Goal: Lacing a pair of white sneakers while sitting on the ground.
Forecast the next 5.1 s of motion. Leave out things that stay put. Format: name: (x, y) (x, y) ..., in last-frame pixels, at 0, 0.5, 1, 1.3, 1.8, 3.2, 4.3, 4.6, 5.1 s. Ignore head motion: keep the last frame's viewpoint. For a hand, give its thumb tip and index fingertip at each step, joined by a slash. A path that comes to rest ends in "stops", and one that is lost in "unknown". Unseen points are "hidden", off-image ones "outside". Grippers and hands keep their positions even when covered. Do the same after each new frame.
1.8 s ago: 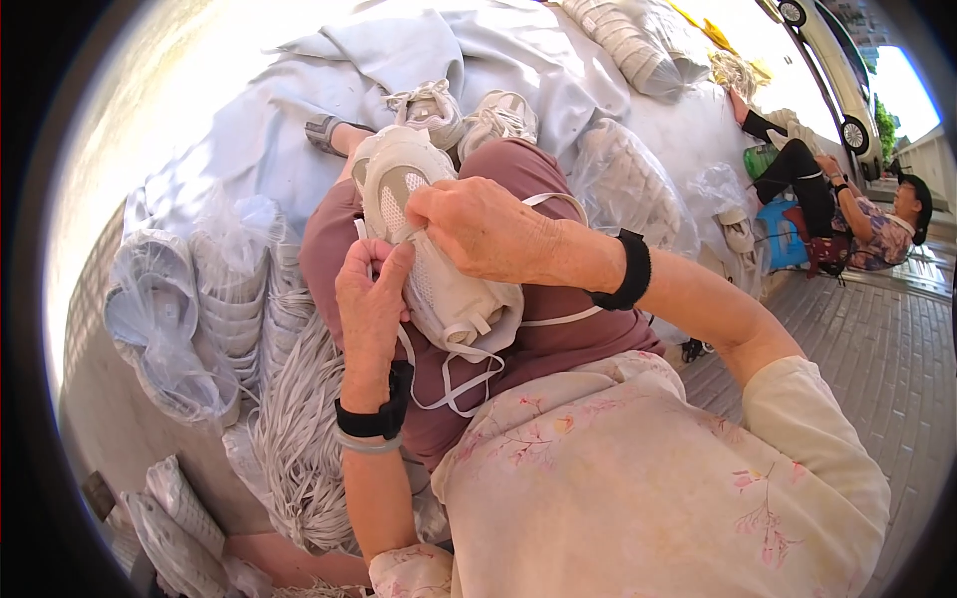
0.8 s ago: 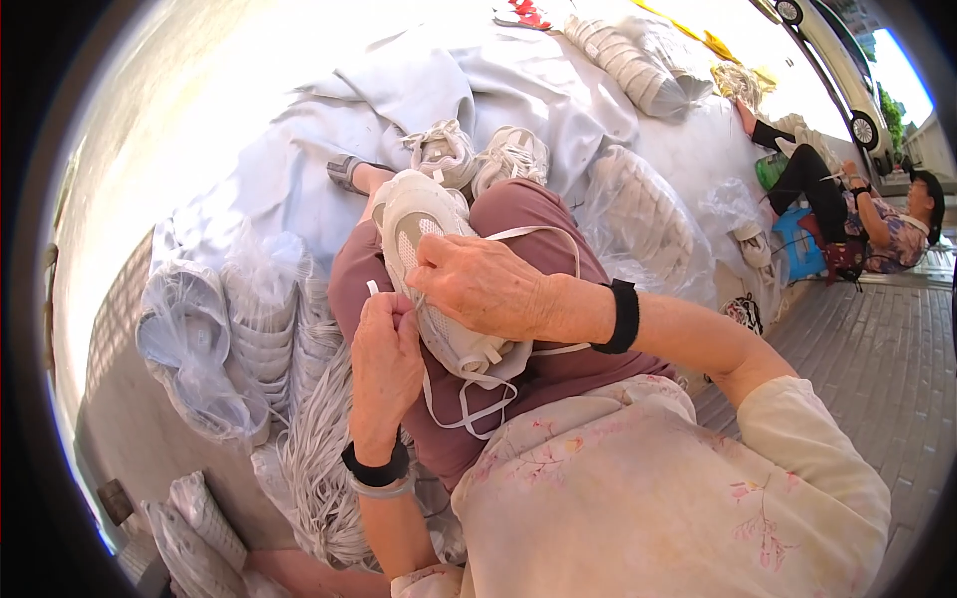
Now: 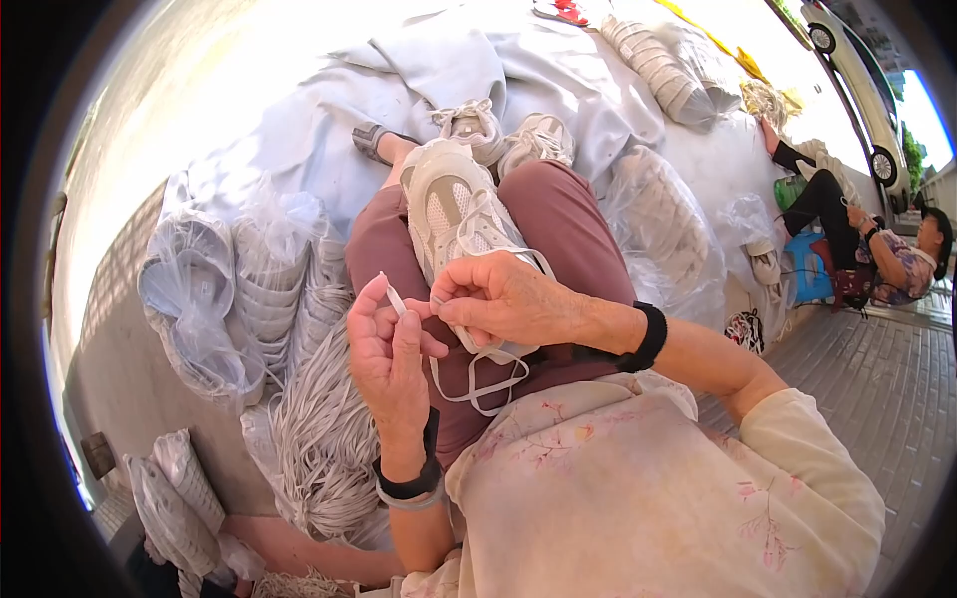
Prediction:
white flat shoelace: (461, 329) (462, 331) (469, 323) (466, 321) (406, 286) (376, 295) (441, 300) (443, 285) (488, 293)
left hand: (406, 311)/(392, 281) (431, 328)/(442, 322) (443, 321)/(458, 312) (460, 329)/(469, 326) (188, 585)/(185, 585) unknown
right hand: (445, 315)/(444, 322) (450, 316)/(434, 311) (454, 318)/(445, 310) (456, 306)/(447, 296) (542, 253)/(529, 256) (566, 269)/(550, 237) (491, 304)/(474, 290) (518, 248)/(498, 256) (878, 160)/(864, 142)

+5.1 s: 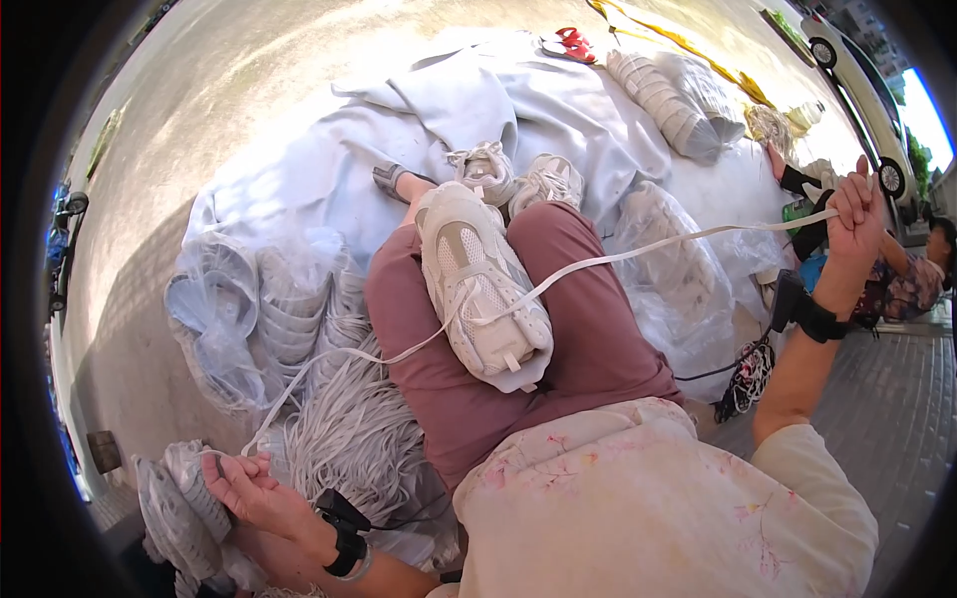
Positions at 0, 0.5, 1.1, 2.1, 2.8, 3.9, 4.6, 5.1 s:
white flat shoelace: (478, 320) (465, 290) (471, 282) (477, 279) (470, 277) stops
left hand: (224, 457)/(219, 439) (441, 320)/(435, 307) (442, 317)/(436, 315) (441, 302)/(433, 310) (389, 295)/(392, 280) (429, 290)/(427, 291) (433, 284)/(429, 285) (439, 280)/(433, 288)
right hand: (867, 172)/(852, 156) (514, 307)/(509, 282) (520, 281)/(523, 284) (523, 268)/(516, 268) (541, 227)/(534, 214) (538, 278)/(535, 275) (505, 257)/(507, 254) (504, 258)/(507, 255)

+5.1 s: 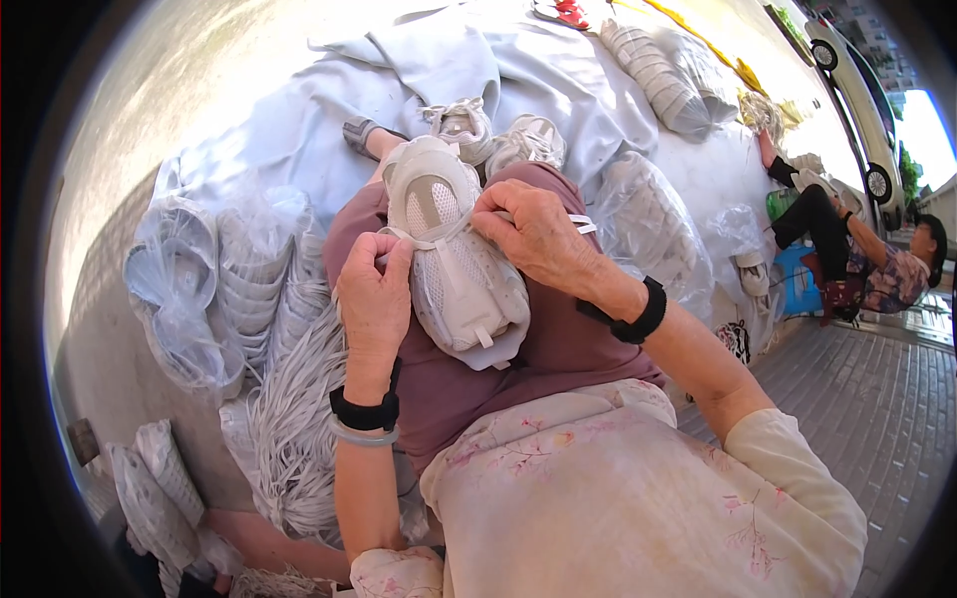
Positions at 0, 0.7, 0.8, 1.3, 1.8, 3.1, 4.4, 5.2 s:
white flat shoelace: (440, 244) (439, 242) (438, 240) (438, 240) (446, 232) (457, 233) (444, 245) (432, 245)
left hand: (406, 243)/(399, 251) (410, 239)/(403, 251) (409, 238)/(402, 249) (414, 239)/(403, 244) (442, 247)/(411, 236) (463, 250)/(441, 242) (453, 270)/(443, 269) (433, 282)/(410, 242)
right hand: (480, 219)/(483, 216) (479, 219)/(487, 217) (480, 216)/(486, 215) (470, 217)/(478, 217) (488, 273)/(482, 220) (502, 261)/(489, 244) (487, 272)/(470, 254) (453, 269)/(466, 256)

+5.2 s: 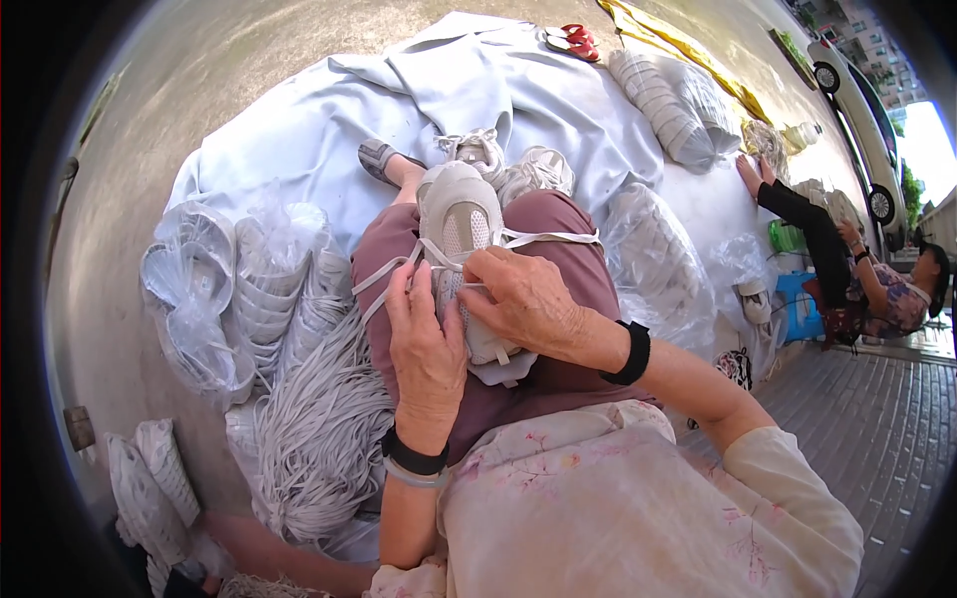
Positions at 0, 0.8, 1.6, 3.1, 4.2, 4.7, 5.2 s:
white flat shoelace: (449, 268) (448, 275) (461, 270) (434, 263) (563, 306) (540, 345) (505, 338)
left hand: (448, 302)/(428, 264) (434, 296)/(438, 260) (435, 290)/(438, 269) (505, 333)/(449, 280) (507, 250)/(542, 266) (642, 470)/(627, 480) (452, 294)/(452, 276)
right hand: (467, 291)/(480, 279) (463, 286)/(479, 278) (466, 278)/(480, 271) (454, 290)/(458, 278) (886, 460)/(880, 467) (530, 331)/(530, 364) (521, 362)/(528, 391)

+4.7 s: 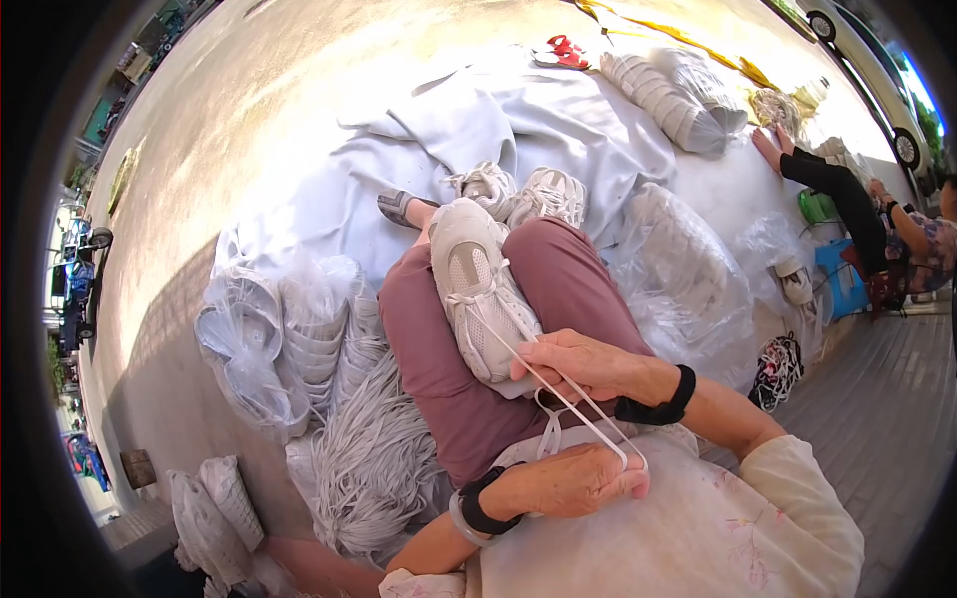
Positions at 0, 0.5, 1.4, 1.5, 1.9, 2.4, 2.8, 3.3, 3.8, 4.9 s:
white flat shoelace: (531, 363) (504, 359) (501, 360) (517, 382) (514, 363) (507, 366) (427, 340) (439, 366) (522, 373) (491, 294)
left hand: (639, 476)/(631, 486) (456, 325)/(455, 309) (502, 346)/(509, 358) (512, 360)/(515, 373) (532, 399)/(529, 412) (554, 424)/(549, 439) (336, 397)/(372, 431) (387, 428)/(420, 466) (574, 446)/(574, 475) (224, 539)/(226, 531)
right hand: (522, 351)/(527, 381) (515, 380)/(526, 406) (529, 412)/(546, 404) (531, 357)/(538, 357) (508, 303)/(502, 290) (510, 332)/(493, 302) (640, 208)/(617, 209) (684, 308)/(656, 309) (494, 349)/(472, 370) (649, 232)/(646, 238)

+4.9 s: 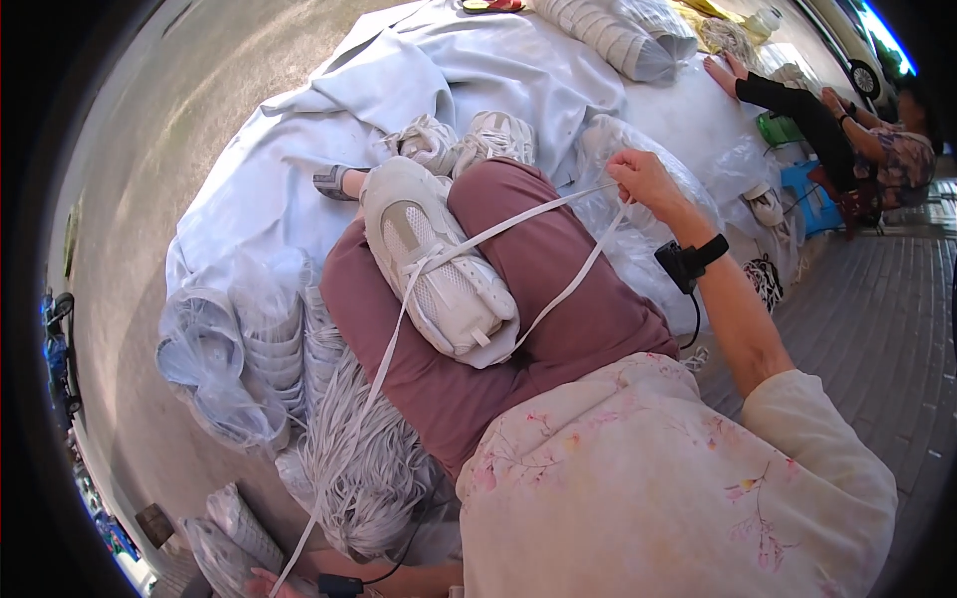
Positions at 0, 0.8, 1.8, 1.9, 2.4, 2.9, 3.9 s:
white flat shoelace: (446, 254) (429, 269) (443, 260) stops
left hand: (244, 578)/(243, 570) (422, 311)/(407, 315) (392, 328)/(382, 324) (380, 335)/(373, 328) (393, 351)/(382, 342) (409, 355)/(401, 332) (389, 309)/(389, 302)
right hand: (610, 163)/(607, 170) (460, 295)/(481, 287) (531, 201)/(548, 205) (536, 182)/(551, 185) (551, 317)/(547, 302) (577, 249)/(580, 245) (553, 294)/(553, 291)

